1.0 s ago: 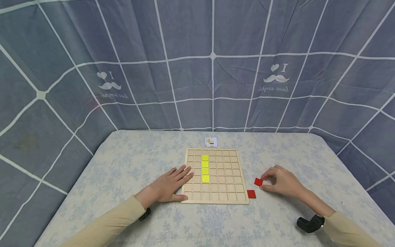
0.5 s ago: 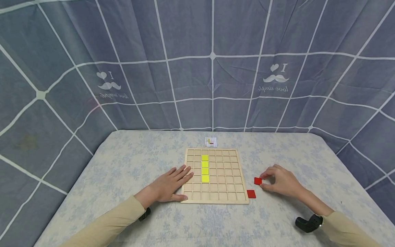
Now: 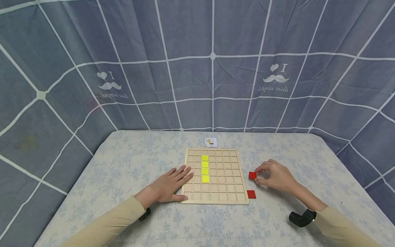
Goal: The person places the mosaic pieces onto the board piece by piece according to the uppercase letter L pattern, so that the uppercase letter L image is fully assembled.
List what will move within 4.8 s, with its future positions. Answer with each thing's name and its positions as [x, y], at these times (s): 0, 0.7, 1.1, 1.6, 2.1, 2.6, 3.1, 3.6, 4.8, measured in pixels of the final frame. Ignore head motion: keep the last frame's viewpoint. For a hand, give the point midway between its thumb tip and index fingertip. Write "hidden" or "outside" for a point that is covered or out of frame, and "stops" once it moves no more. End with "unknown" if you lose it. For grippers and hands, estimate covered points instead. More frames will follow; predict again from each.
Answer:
red square mosaic tile: [252, 176] [230, 170] [219, 174] [215, 178] stops
right hand: [254, 178] [231, 172] [220, 176] [216, 179] [215, 179] [218, 178] [239, 176] [249, 186] [255, 190]

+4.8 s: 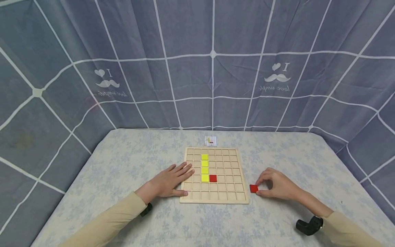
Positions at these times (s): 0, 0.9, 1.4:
red square mosaic tile: [254, 188] [237, 174] [225, 176]
right hand: [254, 191] [238, 176] [226, 178]

